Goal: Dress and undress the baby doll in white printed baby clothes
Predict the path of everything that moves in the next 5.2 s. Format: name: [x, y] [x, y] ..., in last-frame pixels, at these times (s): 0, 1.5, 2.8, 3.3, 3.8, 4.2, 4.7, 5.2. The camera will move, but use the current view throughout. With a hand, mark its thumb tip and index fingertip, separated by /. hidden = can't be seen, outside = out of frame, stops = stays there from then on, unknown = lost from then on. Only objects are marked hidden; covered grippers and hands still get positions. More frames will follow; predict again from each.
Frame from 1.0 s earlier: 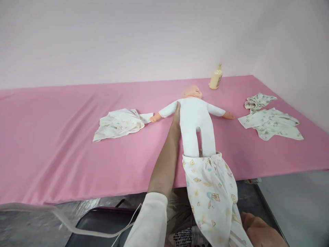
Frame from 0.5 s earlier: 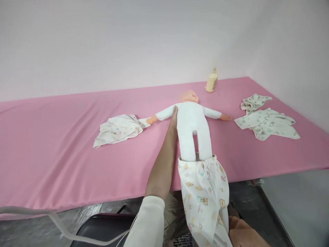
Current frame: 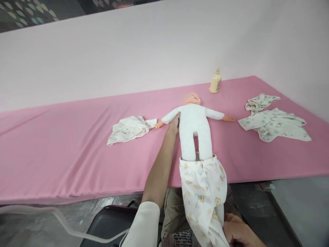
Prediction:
white baby pants with yellow prints: [204, 196] [204, 189] [203, 194] [205, 199] [206, 207] [205, 213] [215, 189] [222, 135]
right hand: outside [215, 185]/[213, 180] [209, 191]/[209, 189] [212, 195]/[214, 185] [213, 195]/[209, 183] [219, 212]/[207, 198] [264, 187]/[239, 158] [274, 77]/[282, 90]

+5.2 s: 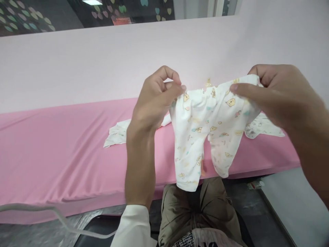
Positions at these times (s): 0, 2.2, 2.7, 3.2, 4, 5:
white baby pants with yellow prints: [211, 123] hidden [107, 165] stops
white baby shirt with green prints: [262, 128] [252, 124] [254, 121] [218, 127] [186, 127] [162, 128]
right hand: [239, 84]/[246, 92] [253, 121]/[251, 115] [266, 111]/[264, 112] [220, 99]/[213, 100] [200, 124]/[212, 133] [151, 92]/[149, 89]

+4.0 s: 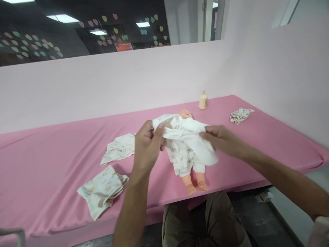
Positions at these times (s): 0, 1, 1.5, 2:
white baby shirt with green prints: [184, 141] [160, 143] [162, 107] [164, 152]
left hand: [166, 123]/[162, 132] [194, 147]/[191, 152] [158, 101]/[166, 107] unknown
right hand: [198, 136]/[210, 145] [149, 112]/[147, 108] [168, 140]/[171, 133] [210, 133]/[202, 135]

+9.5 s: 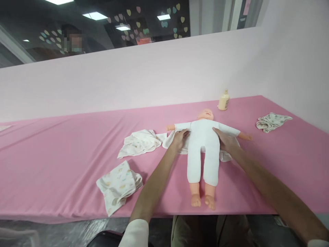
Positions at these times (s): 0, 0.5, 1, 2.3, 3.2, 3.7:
baby doll with white body: [204, 137] [202, 141] [206, 139] [204, 142] [207, 145] hidden
white baby shirt with green prints: [184, 145] [184, 145] [180, 142] [178, 138] [186, 145] [194, 139]
left hand: [188, 130]/[187, 128] [173, 129]/[174, 126] [174, 133]/[172, 132] [186, 122]/[185, 124] [201, 142]/[200, 139] [213, 133]/[212, 133]
right hand: [211, 129]/[210, 132] [184, 128]/[181, 116] [174, 123]/[174, 123] [185, 123]/[184, 121] [196, 127]/[193, 125] unknown

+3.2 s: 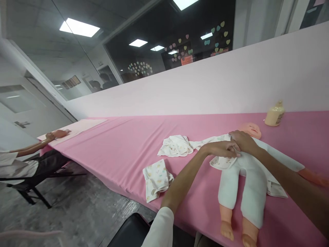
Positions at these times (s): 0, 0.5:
white baby shirt with green prints: [222, 158] [234, 153]
left hand: [241, 158]/[240, 154] [260, 152]/[258, 152]

